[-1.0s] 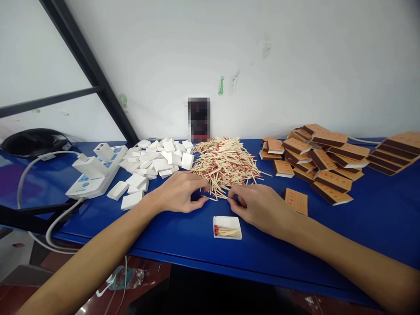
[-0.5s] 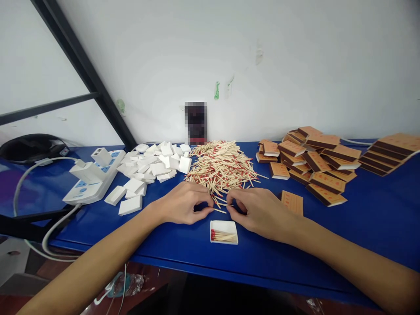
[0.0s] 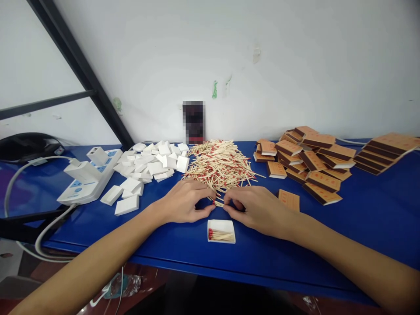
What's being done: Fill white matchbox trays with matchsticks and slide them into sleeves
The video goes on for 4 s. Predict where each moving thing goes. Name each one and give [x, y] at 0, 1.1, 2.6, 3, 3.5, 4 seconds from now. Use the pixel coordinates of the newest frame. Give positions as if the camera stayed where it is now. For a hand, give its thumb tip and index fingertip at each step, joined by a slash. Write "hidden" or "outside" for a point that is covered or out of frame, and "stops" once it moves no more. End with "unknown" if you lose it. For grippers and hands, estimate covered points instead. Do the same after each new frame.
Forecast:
bunch of red-tipped matchsticks: [220, 204] [220, 206] [223, 205] [223, 210] [222, 211] [220, 213]
left hand: [213, 206]/[214, 202] [214, 195]/[213, 197] [206, 196]/[216, 200] [199, 193]/[205, 198] [205, 204]/[211, 211] [212, 202]/[212, 203]
right hand: [229, 206]/[230, 210] [234, 205]/[233, 208] [232, 205]/[232, 208] [232, 208]/[231, 214] [230, 211]/[231, 217] [225, 212]/[218, 210]

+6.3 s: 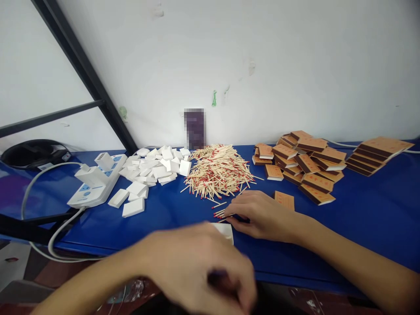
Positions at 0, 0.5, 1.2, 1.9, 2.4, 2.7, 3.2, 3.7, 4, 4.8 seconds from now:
left hand: [245, 288]/[227, 281] [213, 253]/[204, 231] [200, 188]/[203, 191] [213, 194]/[220, 189] [213, 191]/[216, 190] [213, 189]/[214, 189] [212, 187]/[224, 175] [219, 202]/[222, 203] [221, 203]/[223, 206] [223, 208]/[227, 207]
right hand: [231, 218]/[229, 223] [234, 218]/[237, 224] [229, 213]/[218, 207] [233, 209]/[227, 207] [237, 205]/[239, 210] [239, 203]/[239, 208] [235, 206]/[232, 211] [239, 208]/[241, 216] [248, 190]/[244, 190] [245, 202]/[239, 204]

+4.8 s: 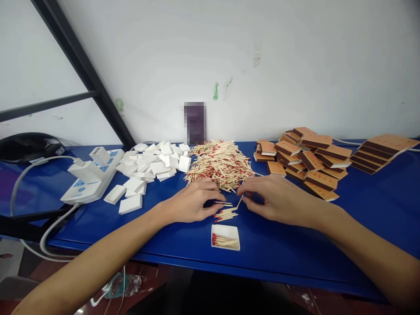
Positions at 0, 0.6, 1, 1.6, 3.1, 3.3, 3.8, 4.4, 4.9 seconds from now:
left hand: [223, 206]/[228, 204] [220, 211]/[225, 208] [219, 215]/[226, 209] [216, 201]/[218, 203] [210, 215]/[221, 208] [213, 219]/[221, 208] [214, 215]/[221, 207] [217, 209]/[219, 206] [220, 212]/[215, 206]
right hand: [246, 199]/[240, 201] [245, 207]/[238, 212] [239, 202]/[230, 202] [231, 200]/[224, 204] [241, 209]/[230, 209] [241, 212]/[230, 210] [240, 212]/[228, 209] [229, 218]/[226, 209] [226, 208]/[227, 210]

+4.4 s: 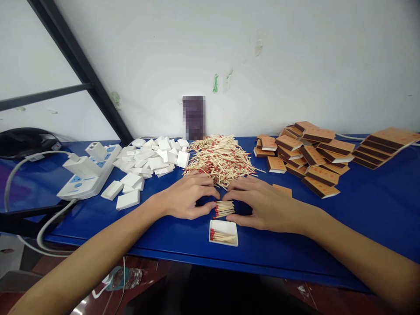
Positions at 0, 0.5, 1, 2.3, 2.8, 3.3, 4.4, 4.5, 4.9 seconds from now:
white matchbox tray with matches: [223, 233] [223, 233] [223, 233] [223, 233] [223, 234] [220, 226] [224, 211] stops
bunch of red-tipped matchsticks: [224, 208] [224, 202] [223, 199] [224, 198] [225, 229] [222, 226] hidden hidden hidden
left hand: [215, 205]/[217, 202] [219, 208]/[214, 202] [214, 203]/[211, 202] [214, 200]/[209, 201] [211, 236]/[215, 226] [215, 238]/[210, 222] [225, 226]/[231, 207] [226, 227]/[231, 204] [224, 223]/[221, 202]
right hand: [228, 214]/[225, 205] [224, 204]/[226, 206] [225, 201]/[223, 205] [227, 199]/[222, 202] [230, 231]/[222, 237] [228, 228]/[225, 232] [262, 201]/[267, 207] [258, 200]/[261, 206] [231, 216]/[233, 219]

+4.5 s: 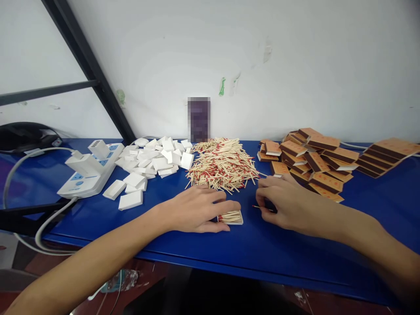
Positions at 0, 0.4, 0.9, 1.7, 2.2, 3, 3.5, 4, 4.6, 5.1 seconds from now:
white matchbox tray with matches: [230, 214] [230, 215] [229, 222] [235, 225] [235, 225] [232, 229] stops
left hand: [232, 230]/[236, 207] [229, 226]/[227, 205] [206, 179]/[206, 182] [204, 187]/[209, 186] [202, 186]/[210, 187] [220, 198]/[218, 199] [221, 191]/[225, 191] [216, 181]/[215, 184] [215, 185]/[216, 187] [224, 191]/[223, 192]
right hand: [263, 204]/[266, 210] [236, 220]/[239, 223] [240, 227]/[235, 219] [241, 194]/[236, 192] [237, 200]/[232, 204] [233, 209]/[226, 212] [234, 198]/[232, 202] [226, 200]/[224, 204] [228, 200]/[222, 202] [236, 203]/[233, 207]

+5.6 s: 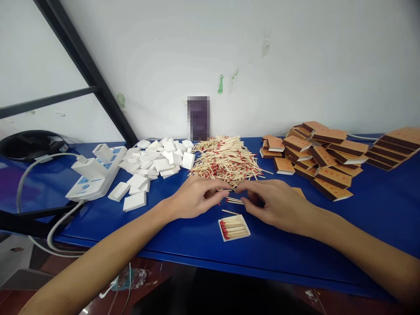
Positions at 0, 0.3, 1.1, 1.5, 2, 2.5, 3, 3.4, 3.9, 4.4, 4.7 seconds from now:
small bunch of red-tipped matchsticks: [235, 201] [235, 201] [235, 201] [235, 202] [235, 205] [235, 209] [234, 210] [232, 213] [233, 207] [234, 209] [231, 213]
left hand: [227, 193]/[231, 190] [214, 178]/[205, 180] [214, 201]/[211, 203] [213, 200]/[216, 203] [213, 204]/[220, 208] [217, 209]/[222, 215] [211, 204]/[221, 209] [224, 206]/[221, 206] [221, 204]/[216, 204] [228, 245]/[221, 224] [214, 190]/[216, 193]
right hand: [244, 198]/[237, 197] [243, 207]/[235, 210] [240, 215]/[241, 220] [235, 203]/[236, 201] [236, 204]/[239, 207] [235, 209]/[238, 212] [236, 211]/[237, 214] [235, 213]/[234, 215] [234, 208]/[236, 210] [234, 210]/[231, 211] [232, 210]/[229, 211]

